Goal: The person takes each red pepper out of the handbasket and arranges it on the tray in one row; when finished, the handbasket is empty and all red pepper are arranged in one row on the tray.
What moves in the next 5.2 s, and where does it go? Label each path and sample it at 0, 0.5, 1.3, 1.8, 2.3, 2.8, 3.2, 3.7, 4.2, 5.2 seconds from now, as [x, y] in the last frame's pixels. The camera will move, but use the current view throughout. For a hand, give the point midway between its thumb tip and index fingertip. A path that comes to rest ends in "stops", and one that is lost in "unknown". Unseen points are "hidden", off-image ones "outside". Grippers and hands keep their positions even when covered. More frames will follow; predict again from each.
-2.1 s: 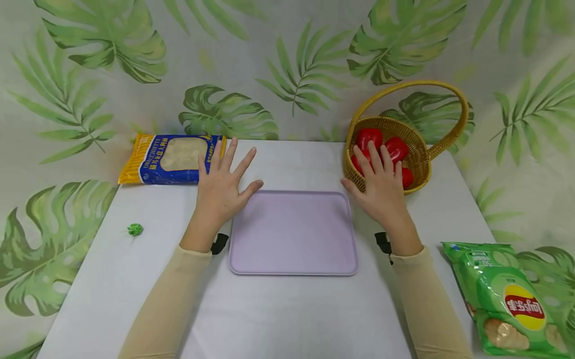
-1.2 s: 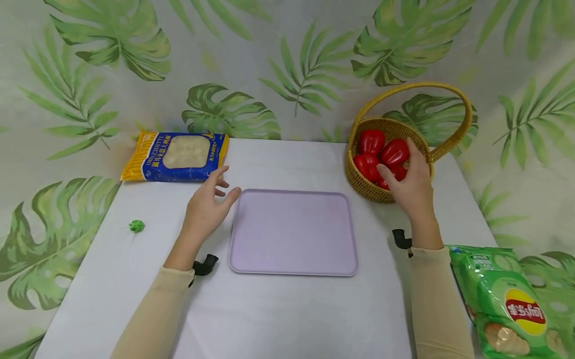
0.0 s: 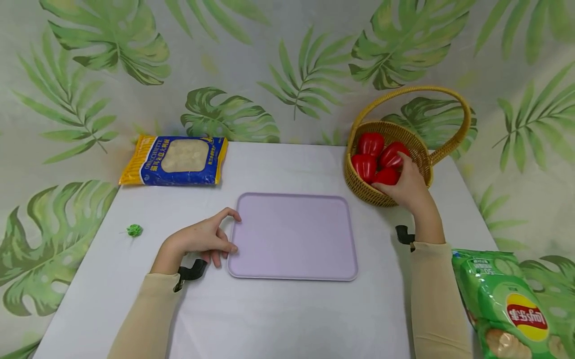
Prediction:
red pepper: [387, 178] [387, 179] [387, 178] [389, 177] [395, 168] [373, 163] [340, 172] [290, 184] [255, 200] [251, 205]
right hand: [388, 168] [388, 169] [389, 175] [390, 175] [396, 164] [378, 160] [347, 169] [298, 181] [261, 195] [258, 204]

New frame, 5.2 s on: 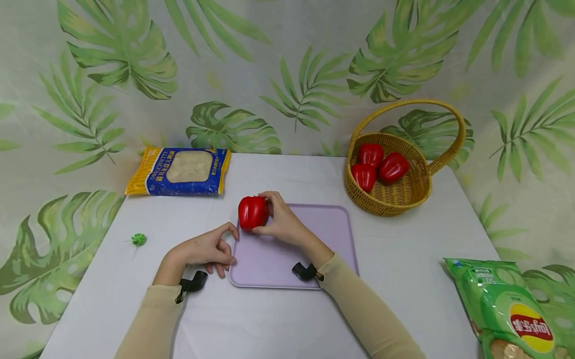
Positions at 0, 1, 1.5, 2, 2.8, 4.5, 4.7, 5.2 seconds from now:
right hand: [260, 212] [259, 211] [297, 178] [370, 152] [376, 165] [368, 172] stops

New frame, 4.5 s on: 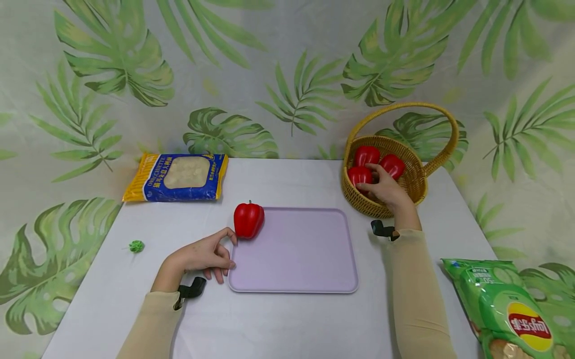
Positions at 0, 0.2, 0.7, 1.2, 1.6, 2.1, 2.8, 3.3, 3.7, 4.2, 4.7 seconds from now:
red pepper: [360, 178] [360, 179] [360, 179] [363, 176] [369, 168] [364, 167] [314, 188] [285, 209] [279, 215] stops
right hand: [364, 174] [364, 174] [365, 174] [369, 170] [377, 161] [373, 163] [323, 181] [292, 201] [286, 207] [285, 209] [313, 184]

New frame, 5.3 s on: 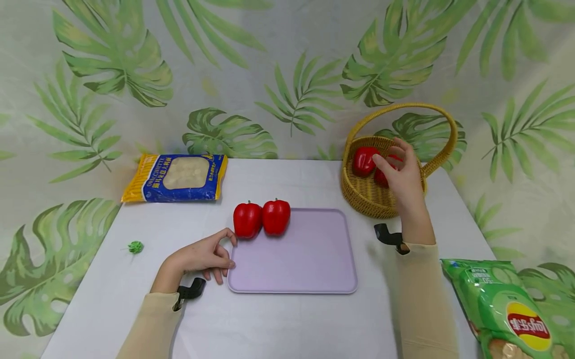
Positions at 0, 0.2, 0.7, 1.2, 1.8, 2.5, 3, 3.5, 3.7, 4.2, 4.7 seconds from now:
red pepper: [387, 172] [387, 172] [387, 172] [387, 172] [389, 171] [389, 171] [389, 170] [389, 170] [389, 169] [392, 162] [390, 155]
right hand: [387, 146] [393, 139] [402, 135] [402, 142] [399, 151] [396, 158] [396, 159] [396, 161] [396, 161] [400, 153] [396, 146]

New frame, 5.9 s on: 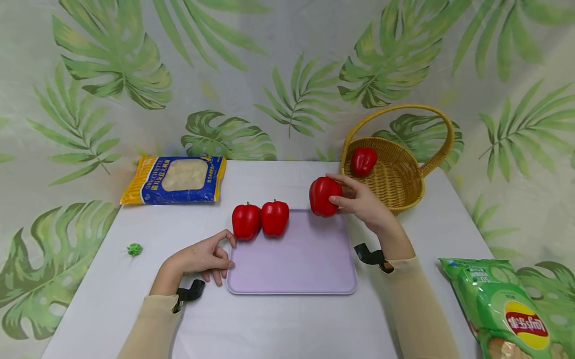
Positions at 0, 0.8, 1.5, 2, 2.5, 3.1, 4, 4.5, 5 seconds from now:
red pepper: [325, 196] [305, 217] stops
right hand: [332, 188] [308, 208] [308, 208] [343, 174] [370, 147] [376, 140] [372, 151] stops

